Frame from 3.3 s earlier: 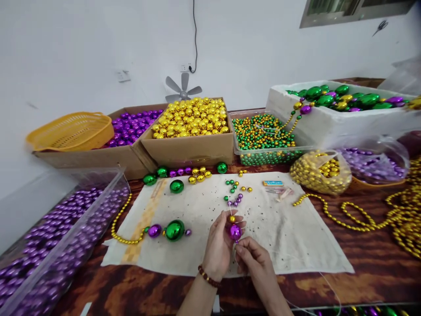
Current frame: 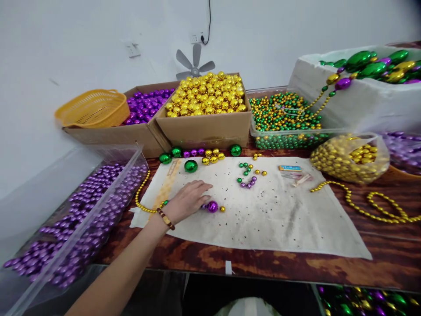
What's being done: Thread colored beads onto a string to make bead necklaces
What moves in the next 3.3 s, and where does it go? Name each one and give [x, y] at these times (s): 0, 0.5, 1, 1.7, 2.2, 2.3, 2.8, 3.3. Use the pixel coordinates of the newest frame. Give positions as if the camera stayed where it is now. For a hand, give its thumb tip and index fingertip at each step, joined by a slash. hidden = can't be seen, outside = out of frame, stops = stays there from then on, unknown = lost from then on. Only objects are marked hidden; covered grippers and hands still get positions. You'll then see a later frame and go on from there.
small gold bead: [222, 209] [222, 209] [227, 208] [234, 207] [233, 207] [233, 209] [241, 217] [255, 223]
long needle with string: hidden hidden [275, 214] [258, 224] [257, 225] [257, 225] [257, 229] [246, 211]
left hand: [209, 197]/[214, 189] [210, 202]/[213, 197] [227, 207]/[227, 209] [237, 210]/[240, 207] [235, 211]/[239, 208] [235, 211]/[239, 209] [245, 219]/[250, 215] [245, 219]/[244, 216]

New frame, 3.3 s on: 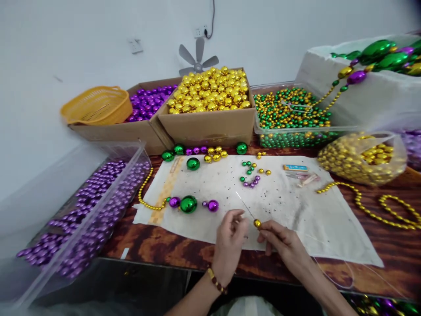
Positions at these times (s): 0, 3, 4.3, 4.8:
large purple bead: [213, 205] [220, 202] [226, 204] [233, 207]
small gold bead: [257, 224] [240, 221] stops
left hand: [247, 220]/[247, 217] [221, 205]/[222, 195] [227, 209]/[230, 198] [236, 213]/[240, 197]
right hand: [263, 229]/[258, 232] [329, 222]/[321, 218] [278, 219]/[271, 224] [266, 216]/[260, 221]

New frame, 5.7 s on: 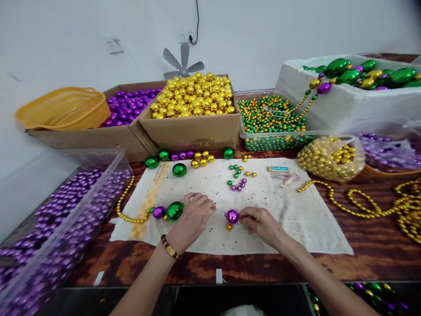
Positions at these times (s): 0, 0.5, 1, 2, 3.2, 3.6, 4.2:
large purple bead: [232, 216] [236, 216] [242, 216] [242, 216] [252, 186] [268, 150] [268, 150]
long needle with string: [222, 213] [216, 205] [207, 194] hidden hidden hidden hidden
left hand: [213, 208]/[214, 213] [192, 193]/[197, 187] [189, 188]/[195, 174] [272, 249]/[273, 250] [257, 197]/[249, 191] [241, 195]/[242, 196] [202, 173]/[201, 172]
right hand: [243, 219]/[238, 219] [240, 219]/[235, 211] [227, 202]/[221, 194] unknown

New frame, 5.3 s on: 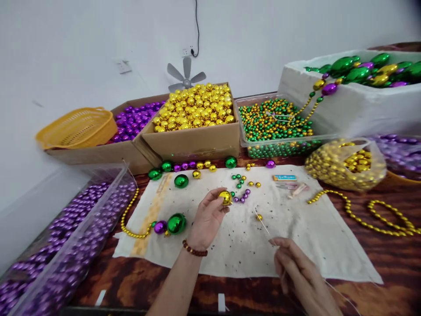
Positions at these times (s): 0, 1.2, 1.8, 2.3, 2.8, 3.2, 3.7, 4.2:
long needle with string: [263, 225] [239, 238] [238, 236] [241, 241] [243, 246] [242, 228] [261, 234] [247, 219]
large gold bead: [225, 198] [221, 201] [221, 203] [228, 214] [227, 219] [239, 220] [259, 228] [257, 239]
left hand: [223, 199]/[226, 190] [217, 202]/[219, 191] [216, 203]/[219, 193] [224, 214]/[224, 202] [225, 221]/[224, 208] [240, 223]/[239, 215] [232, 196]/[239, 191] [230, 193]/[235, 191]
right hand: [279, 252]/[270, 243] [254, 267]/[248, 270] [252, 265]/[247, 269] [250, 263]/[245, 262] [250, 263]/[245, 268] [252, 246]/[247, 240] [266, 242]/[264, 246] [266, 255]/[263, 263]

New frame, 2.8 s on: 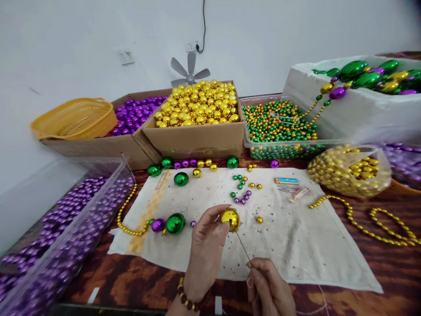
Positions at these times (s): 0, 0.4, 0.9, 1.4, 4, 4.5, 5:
large purple bead: [274, 164] [274, 164] [274, 164] [274, 164] [246, 195] [222, 195] [228, 203]
long needle with string: [243, 248] [244, 230] [262, 236] [249, 220] hidden hidden [236, 222]
large gold bead: [230, 220] [241, 222] [261, 231] [259, 242] hidden hidden [245, 245]
small green bead: [233, 195] [233, 195] [234, 193] [236, 193] hidden hidden [240, 232]
left hand: [228, 222]/[227, 209] [243, 224]/[241, 217] [233, 196]/[241, 191] [233, 193]/[238, 191] [249, 202]/[248, 187] [220, 196]/[222, 185] [227, 205]/[229, 194]
right hand: [251, 266]/[244, 271] [254, 249]/[248, 242] [267, 245]/[265, 248] [267, 259]/[264, 266] unknown

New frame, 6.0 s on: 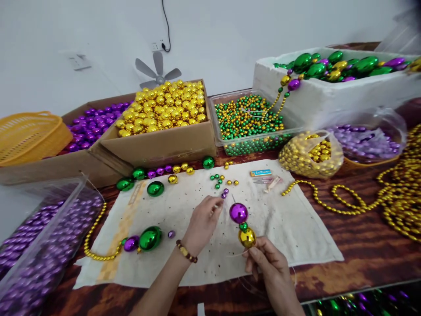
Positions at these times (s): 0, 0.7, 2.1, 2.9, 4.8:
large purple bead: [239, 212] [228, 213] [228, 205] [252, 231] hidden
small gold bead: [227, 209] [211, 195] [226, 192] hidden hidden
long needle with string: [235, 201] [221, 201] hidden hidden hidden
large gold bead: [247, 238] [242, 239] [232, 231] [233, 244] [178, 234]
small green bead: [243, 226] [236, 226] [229, 218] [244, 234] hidden
left hand: [224, 208]/[229, 203] [210, 193]/[214, 191] [222, 192]/[228, 188] [268, 222]/[273, 228] [206, 244]/[210, 240]
right hand: [252, 245]/[249, 253] [250, 249]/[248, 260] [235, 244]/[237, 254] unknown

